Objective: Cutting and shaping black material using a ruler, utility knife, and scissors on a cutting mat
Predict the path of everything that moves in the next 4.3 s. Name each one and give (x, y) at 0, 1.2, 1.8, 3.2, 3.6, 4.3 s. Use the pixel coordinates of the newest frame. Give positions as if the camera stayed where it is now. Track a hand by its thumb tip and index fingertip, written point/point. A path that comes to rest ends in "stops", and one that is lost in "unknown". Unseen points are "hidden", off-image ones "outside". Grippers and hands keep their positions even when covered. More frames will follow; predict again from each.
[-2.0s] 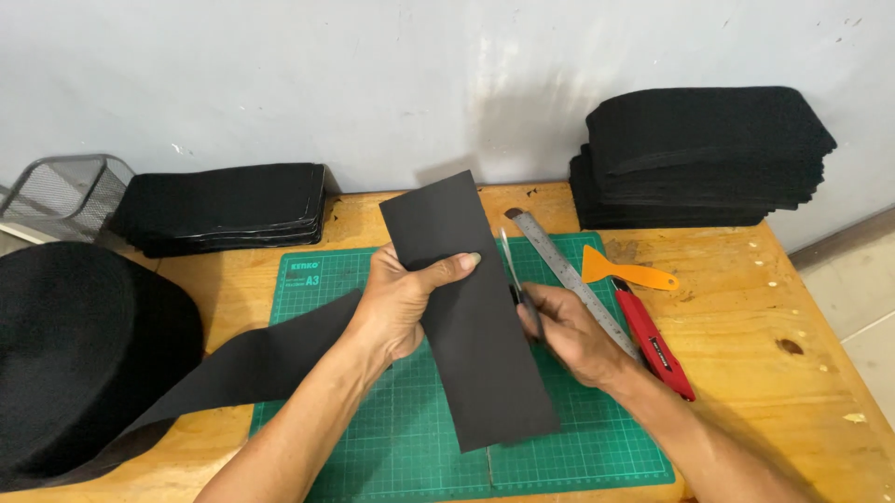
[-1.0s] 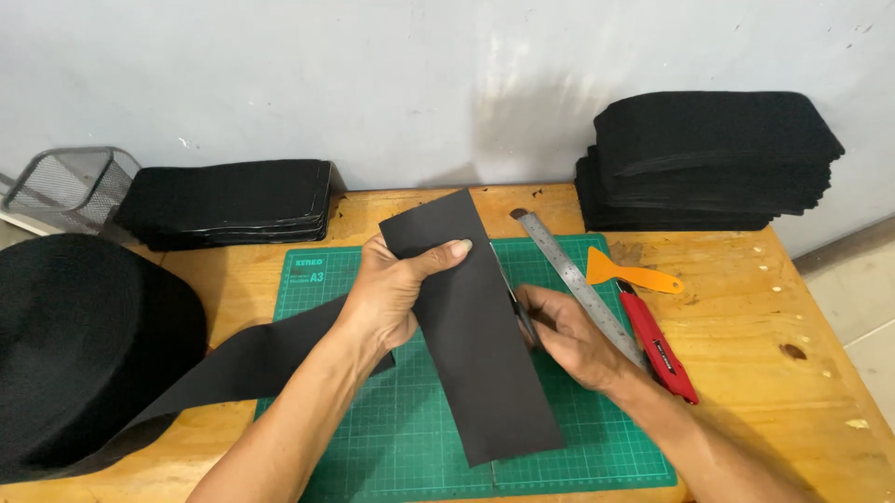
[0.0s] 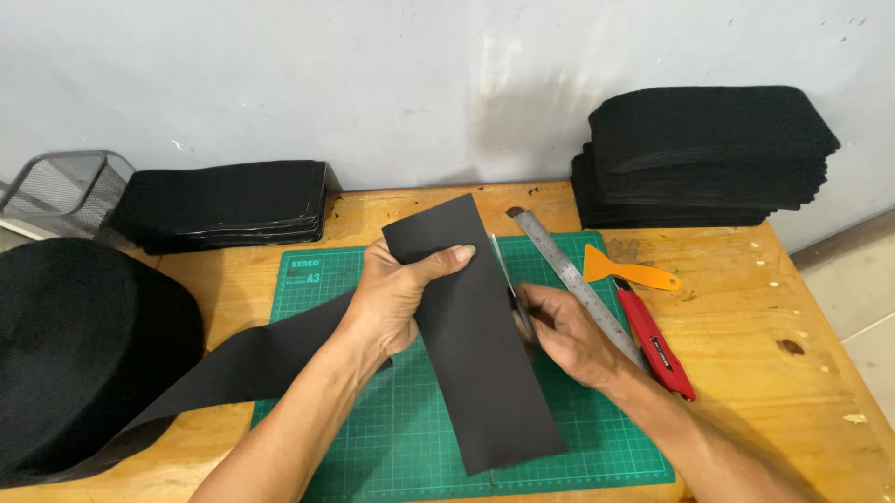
black rectangular fabric piece: (473, 335) (479, 343) (474, 344) (484, 369) (483, 375) (476, 342)
left hand: (479, 251)/(460, 236) (488, 260)/(470, 246) (468, 249)/(451, 237) (488, 261)/(471, 251) (490, 265)/(473, 255) (463, 242)/(445, 231)
right hand: (505, 315)/(511, 334) (497, 300)/(504, 326) (511, 303)/(514, 306) (499, 319)/(502, 333) (503, 315)/(507, 335) (518, 329)/(501, 332)

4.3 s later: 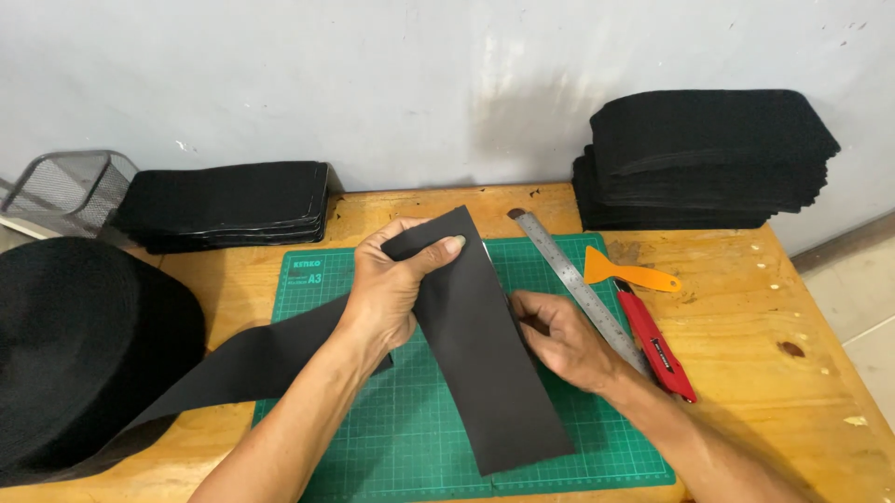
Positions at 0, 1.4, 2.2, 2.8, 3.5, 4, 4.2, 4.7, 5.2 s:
black rectangular fabric piece: (477, 342) (476, 246) (410, 247) (409, 237) (416, 238) (420, 243) (421, 246) (425, 250) (416, 238)
black-handled scissors: (509, 303) (576, 245) (532, 282) (512, 302) (508, 300) (511, 294) (513, 296) (515, 291) (512, 298)
left hand: (464, 242)/(447, 231) (521, 298)/(506, 315) (478, 252)/(478, 257) (475, 248)/(460, 233) (477, 251)/(460, 234) (486, 260)/(466, 241) (490, 264)/(469, 243) (493, 269)/(474, 247) (477, 250)/(459, 236)
right hand: (519, 329)/(501, 333) (551, 261)/(570, 258) (516, 308)/(517, 311) (503, 327)/(505, 340) (497, 322)/(506, 340) (502, 319)/(508, 338) stops

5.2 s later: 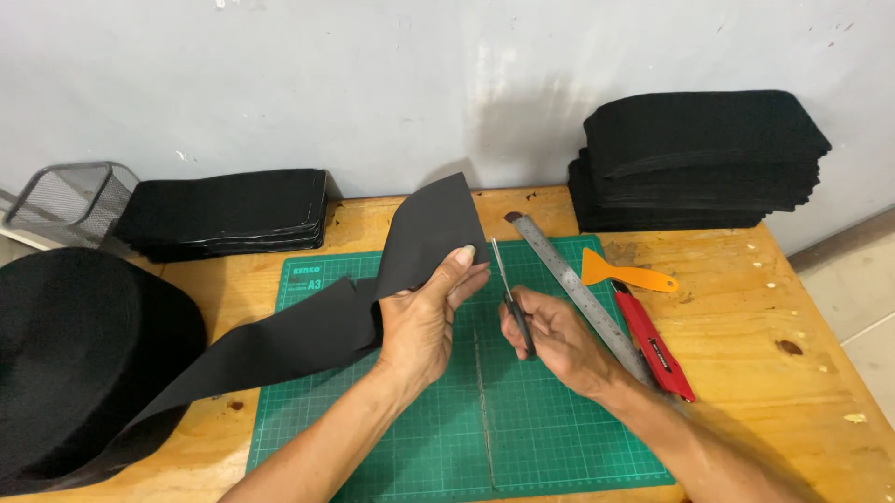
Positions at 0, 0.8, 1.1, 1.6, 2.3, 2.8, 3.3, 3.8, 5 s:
black rectangular fabric piece: (414, 242) (420, 248) (428, 260) (461, 301) (444, 333) (419, 321) stops
black-handled scissors: (510, 300) (510, 299) (556, 264) (578, 244) (530, 288) (505, 311) stops
left hand: (474, 253)/(457, 239) (483, 264)/(462, 246) (505, 281)/(480, 254) (550, 391)/(512, 410) (489, 294)/(474, 287) (460, 271)/(446, 273) (467, 273)/(450, 276) (474, 282)/(459, 284) (464, 273)/(458, 277)
right hand: (502, 321)/(510, 336) (498, 321)/(506, 342) (534, 285)/(527, 292) (553, 273)/(564, 263) (506, 318)/(521, 303) (502, 336)/(510, 344) (494, 339)/(505, 352) stops

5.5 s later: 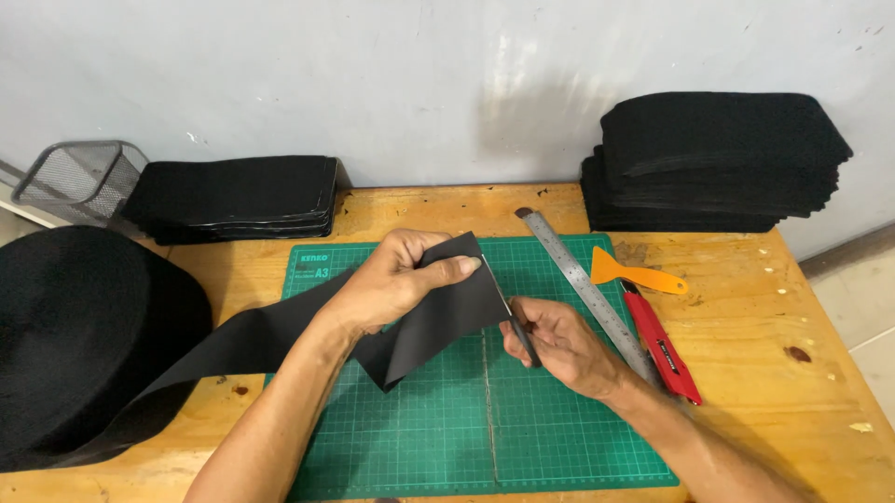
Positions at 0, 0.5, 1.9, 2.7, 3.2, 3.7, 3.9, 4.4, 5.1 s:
black rectangular fabric piece: (431, 320) (431, 322) (434, 328) (436, 329) (434, 329) (436, 331) (435, 331) (437, 332) (442, 339)
left hand: (476, 263)/(469, 282) (481, 265)/(470, 279) (476, 270)/(470, 263) (475, 278)/(471, 268) (476, 271)/(472, 262) (478, 270)/(475, 268) (477, 266)/(475, 269) (472, 264)/(474, 271) (482, 273)/(486, 281)

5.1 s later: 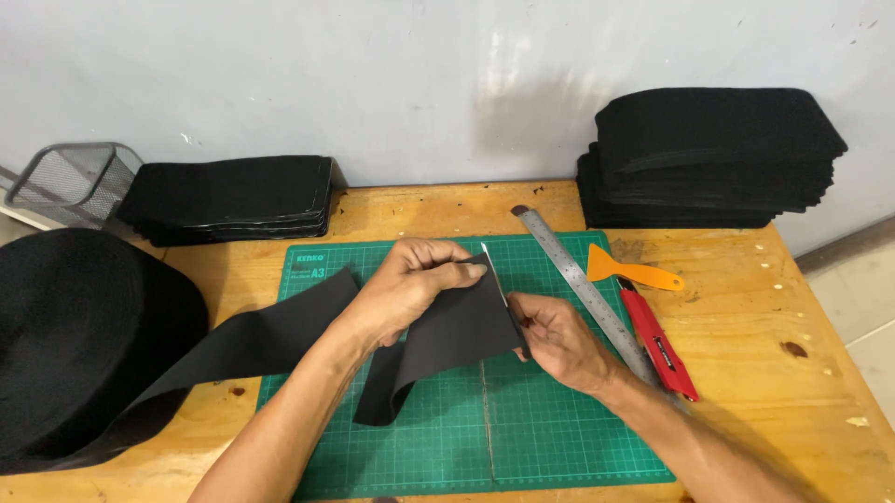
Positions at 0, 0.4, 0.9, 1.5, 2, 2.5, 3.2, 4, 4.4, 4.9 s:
black rectangular fabric piece: (438, 338) (438, 339) (437, 339) (437, 339) (441, 335) (457, 366) (463, 393) (422, 233) (430, 243) (444, 250)
black-handled scissors: (509, 307) (512, 306) (509, 308) (510, 308) (535, 278) (513, 278) (520, 272) (651, 201) (625, 212) (560, 276)
left hand: (477, 272)/(481, 279) (476, 265)/(481, 274) (471, 262)/(479, 273) (471, 265)/(477, 277) (469, 259)/(476, 269) (495, 311)/(495, 274) (440, 223)/(449, 250) (420, 224)/(419, 190) (430, 228)/(440, 199) (461, 229)/(456, 209)
right hand: (503, 325)/(511, 343) (506, 335)/(508, 341) (506, 339)/(507, 341) (502, 326)/(511, 341) (519, 298)/(532, 312) (520, 310)/(549, 288) (526, 304)/(560, 274) (623, 217)/(645, 243) (600, 233)/(625, 243) (568, 305)/(590, 281)

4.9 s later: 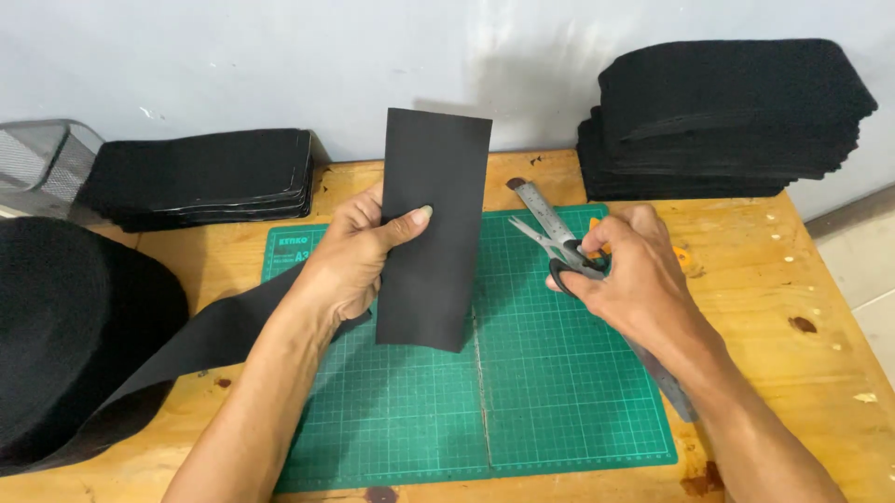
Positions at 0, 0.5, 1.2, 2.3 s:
black rectangular fabric piece: (431, 231) (464, 264) (460, 316) (477, 331)
black-handled scissors: (558, 253) (582, 216) (517, 269) (537, 254)
left hand: (449, 206)/(444, 184) (479, 240)/(477, 205) (494, 288)/(490, 264) (522, 280)/(517, 268)
right hand: (565, 284)/(589, 257) (568, 229)/(593, 219) (495, 300)/(507, 300) (513, 284)/(521, 291)

